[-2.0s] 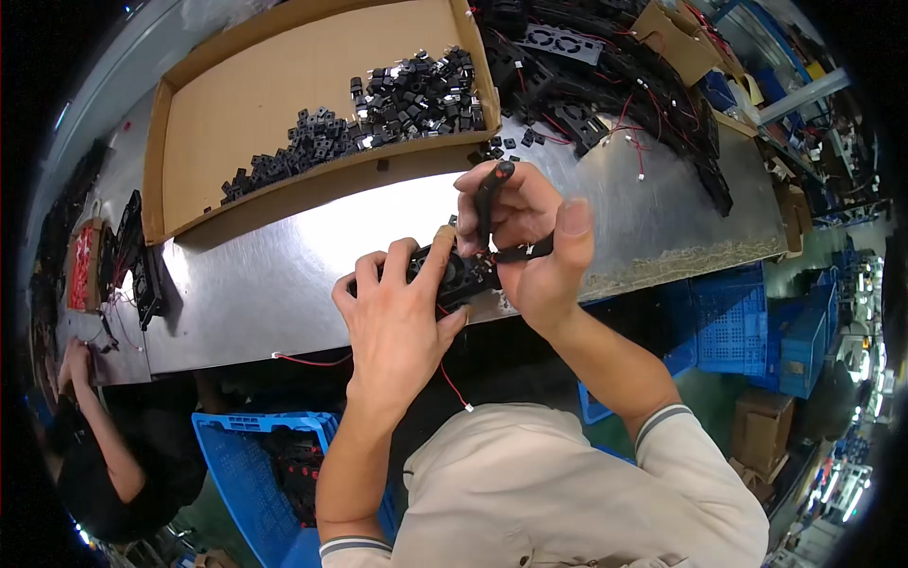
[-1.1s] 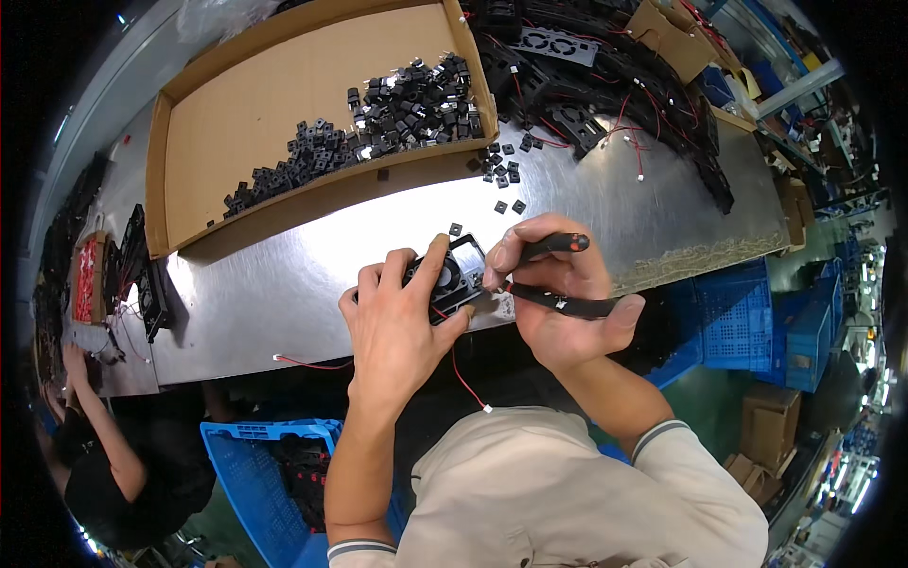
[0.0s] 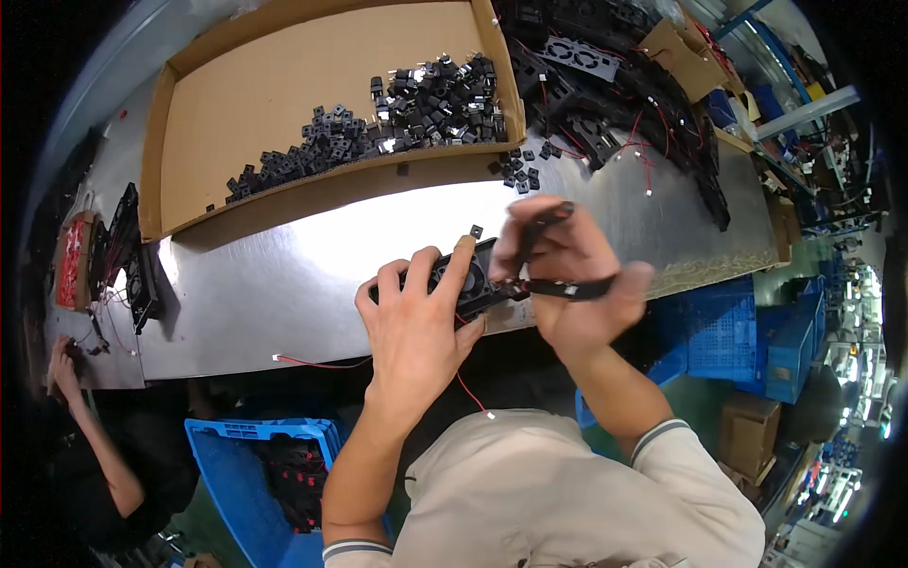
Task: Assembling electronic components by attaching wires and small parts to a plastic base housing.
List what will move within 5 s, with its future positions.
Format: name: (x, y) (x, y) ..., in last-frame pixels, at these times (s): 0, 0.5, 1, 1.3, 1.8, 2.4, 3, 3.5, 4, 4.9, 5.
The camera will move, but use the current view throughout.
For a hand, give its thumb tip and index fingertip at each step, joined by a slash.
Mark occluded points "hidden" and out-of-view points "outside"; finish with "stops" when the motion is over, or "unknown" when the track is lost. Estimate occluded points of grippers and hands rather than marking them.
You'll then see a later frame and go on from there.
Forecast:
black-handled pliers: (539, 270) (586, 248) (577, 227) (579, 221) (582, 208) (604, 217) stops
black dual-fan housing with red wire: (447, 284) (451, 297) (453, 310) (450, 313) (417, 316) (260, 150) (254, 189) (434, 310) (462, 332) (492, 325) (493, 321)
left hand: (468, 321)/(468, 244) (468, 334)/(461, 259) (476, 342)/(452, 269) (478, 350)/(438, 266) (456, 356)/(396, 271) (284, 163)/(249, 113) (239, 206)/(248, 130) (457, 349)/(409, 255) (489, 365)/(442, 285) (490, 354)/(430, 258) (491, 356)/(428, 257)
right hand: (681, 256)/(520, 211) (579, 271)/(578, 204) (576, 263)/(564, 218) (571, 256)/(568, 213) (590, 232)/(590, 202) (447, 387)/(422, 334) (425, 434)/(404, 417) (498, 323)/(493, 262) (501, 363)/(487, 298) (510, 379)/(501, 286) (519, 371)/(505, 284)

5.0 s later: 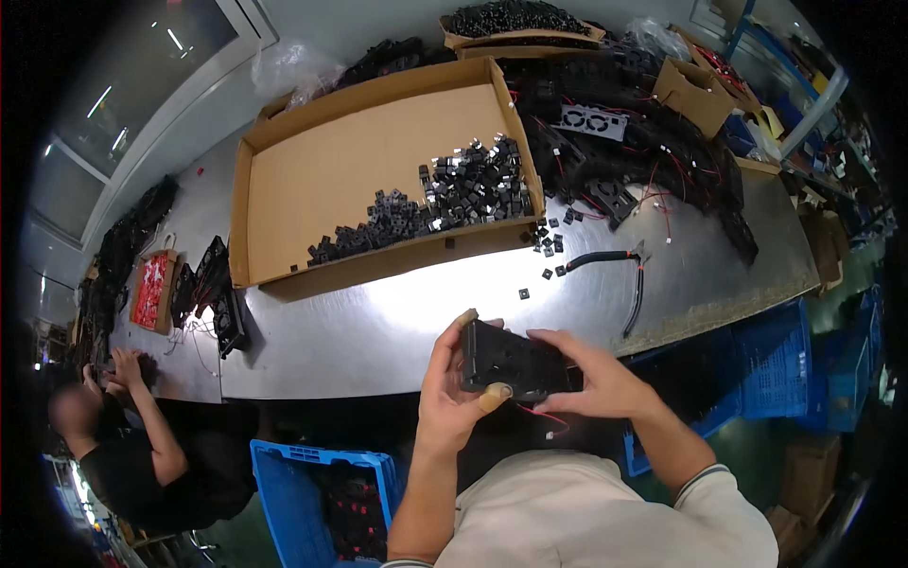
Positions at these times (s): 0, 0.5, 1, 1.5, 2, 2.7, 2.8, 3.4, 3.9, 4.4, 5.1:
black dual-fan housing with red wire: (519, 364) (524, 352) (521, 362) (544, 367) (537, 370) (536, 371) (534, 370) (521, 366) (476, 353) (229, 295) (208, 272)
left hand: (511, 389)/(468, 313) (504, 392)/(462, 325) (508, 403)/(462, 342) (526, 408)/(487, 345) (518, 410)/(478, 350) (515, 412)/(476, 353) (514, 412)/(474, 353) (502, 409)/(462, 350) (457, 399)/(413, 343) (252, 318)/(222, 278) (524, 406)/(537, 365)
right hand: (545, 407)/(531, 334) (566, 375)/(542, 311) (563, 382)/(537, 319) (583, 386)/(560, 327) (576, 385)/(551, 327) (574, 389)/(548, 331) (572, 389)/(545, 329) (562, 384)/(528, 325) (511, 370)/(471, 312) (492, 357)/(482, 296) (593, 129)/(617, 117)

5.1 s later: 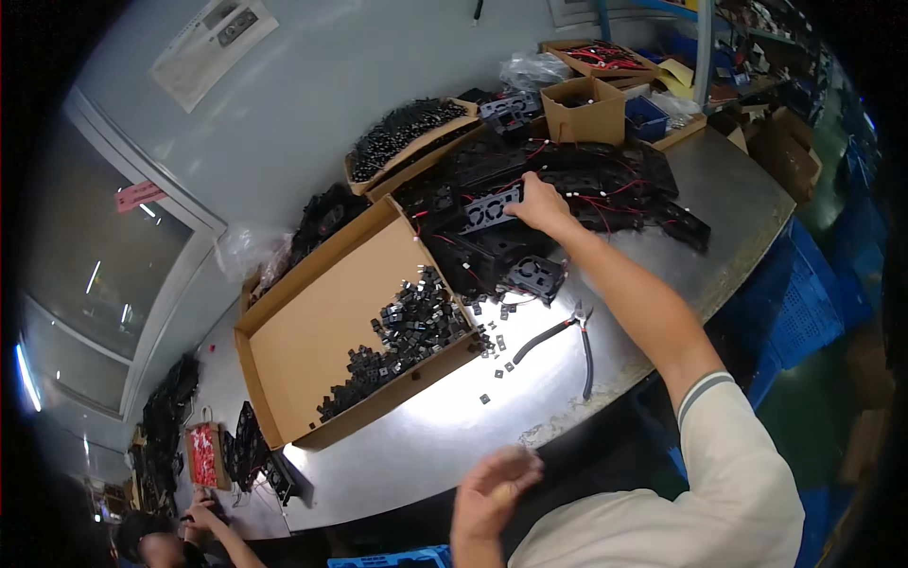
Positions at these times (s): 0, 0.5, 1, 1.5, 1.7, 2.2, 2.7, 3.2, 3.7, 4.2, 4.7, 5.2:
black dual-fan housing with red wire: (492, 209) (492, 284) (472, 451) (478, 466) (446, 464) (461, 494) (439, 476) (450, 478) (450, 478) (455, 453) (462, 445) (464, 446)
small black socket with metal pins: hidden hidden hidden hidden hidden hidden (469, 456) (487, 381) (456, 462) (485, 448) (492, 439) (498, 439)
left hand: (506, 490)/(512, 453) (509, 483)/(502, 442) (469, 476)/(442, 428) (487, 494)/(441, 435) (488, 484)/(430, 437) (463, 492)/(440, 461) (467, 483)/(414, 450) (453, 496)/(439, 456) (449, 493)/(436, 459) (481, 464)/(466, 435) (486, 459)/(460, 417) (490, 462)/(467, 417)
right hand: (508, 208)/(528, 180) (546, 285)/(543, 285) (509, 423)/(490, 418) (494, 442)/(485, 435) (476, 428)/(467, 427) (381, 316)/(383, 302) (472, 460)/(463, 441) (487, 403)/(478, 386) (466, 469)/(456, 453) (505, 430)/(488, 417) (503, 436)/(497, 428) (504, 431)/(502, 425)

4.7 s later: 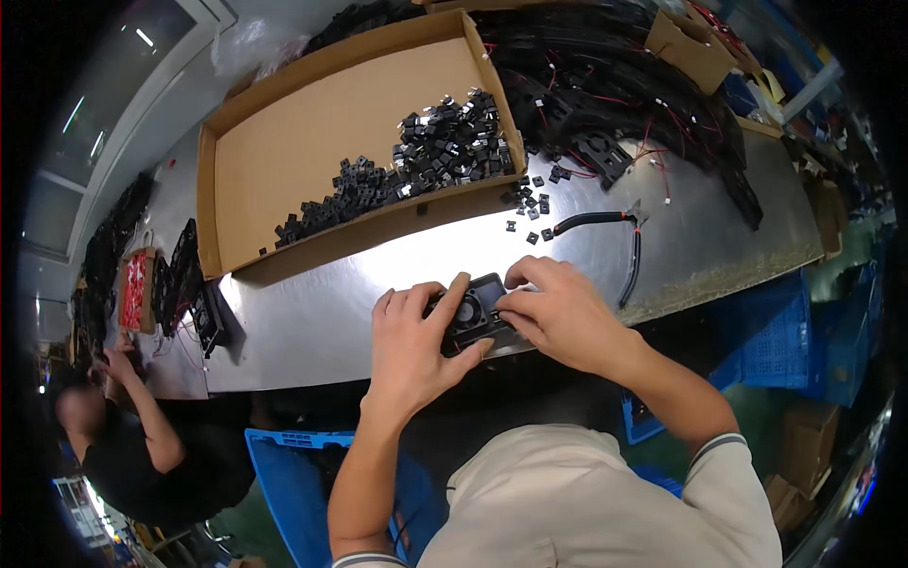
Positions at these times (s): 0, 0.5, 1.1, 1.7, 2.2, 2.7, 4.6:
right hand: (510, 319)/(507, 306) (511, 312)/(513, 304) (518, 308)/(516, 297) (505, 319)/(508, 307) (506, 315)/(508, 305) (518, 224)/(514, 207) (510, 322)/(505, 306)

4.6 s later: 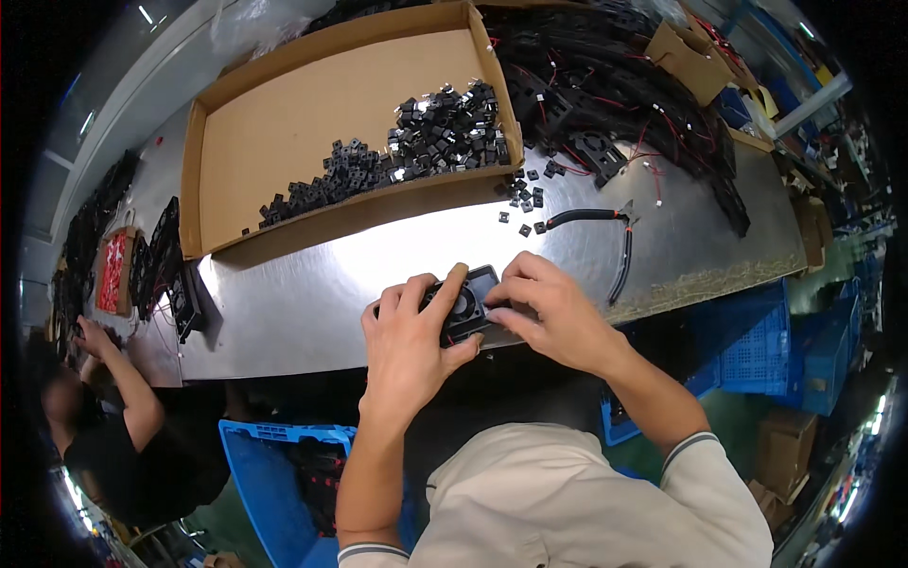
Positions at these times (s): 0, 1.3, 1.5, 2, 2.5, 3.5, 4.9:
black-handled pliers: (611, 230) (603, 255) (637, 282) (567, 281) (543, 298) (550, 299) (553, 247)
black dual-fan housing with red wire: (445, 307) (450, 308) (454, 306) (460, 301) (454, 303) (457, 305) (463, 296)
right hand: (499, 313)/(495, 298) (604, 350)/(593, 255) (621, 331)/(627, 256) (592, 244)/(532, 276) (570, 288)/(517, 306) (575, 261)/(522, 258) (606, 192)/(543, 217)

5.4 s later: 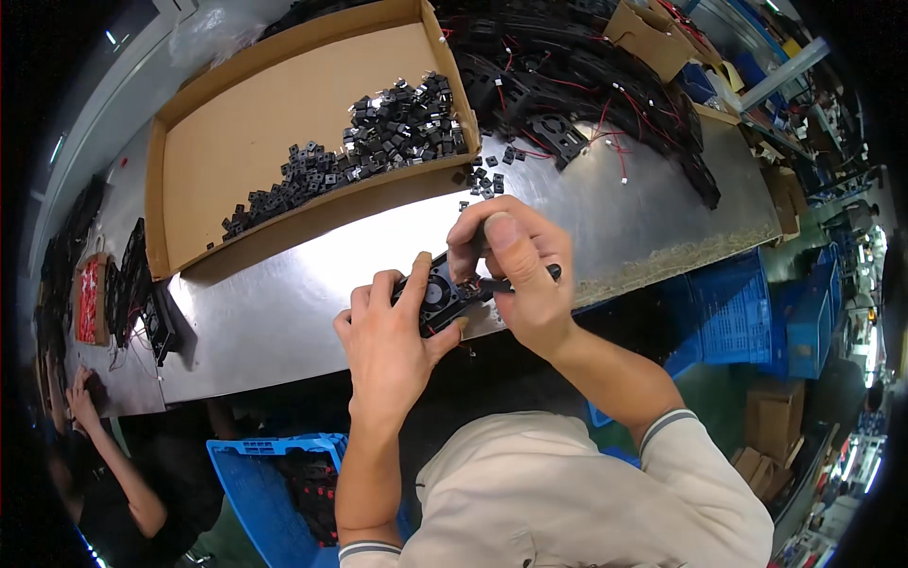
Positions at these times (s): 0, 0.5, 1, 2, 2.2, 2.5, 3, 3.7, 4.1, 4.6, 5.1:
black-handled pliers: (490, 277) (478, 282) (495, 304) (482, 275) (482, 282) (520, 315) (507, 285) (474, 272) (458, 249) (582, 219) (588, 218)
black dual-fan housing with red wire: (426, 301) (423, 305) (429, 286) (436, 297) (433, 294) (430, 286) (423, 288) (423, 290) (428, 290) (404, 300) (403, 307)
small black socket with metal pins: (467, 291) hidden hidden (471, 286) (470, 290) (468, 287) (458, 287) (462, 286) (469, 284) (440, 300) (439, 300)
left hand: (448, 330)/(424, 261) (445, 333)/(423, 261) (434, 317)/(456, 249) (447, 328)/(432, 255) (445, 326)/(431, 253) (447, 319)/(427, 250) (442, 315)/(423, 246) (445, 321)/(427, 249) (442, 321)/(430, 247) (422, 333)/(406, 258) (426, 333)/(394, 266)
right hand: (500, 224)/(453, 241) (442, 244)/(426, 261) (497, 372)/(488, 364) (480, 226)/(434, 231) (471, 236)/(439, 247) (579, 363)/(500, 323) (540, 290)/(475, 254) (502, 218)/(455, 242) (515, 154)/(445, 183) (548, 261)/(559, 205) (549, 254)/(559, 204)

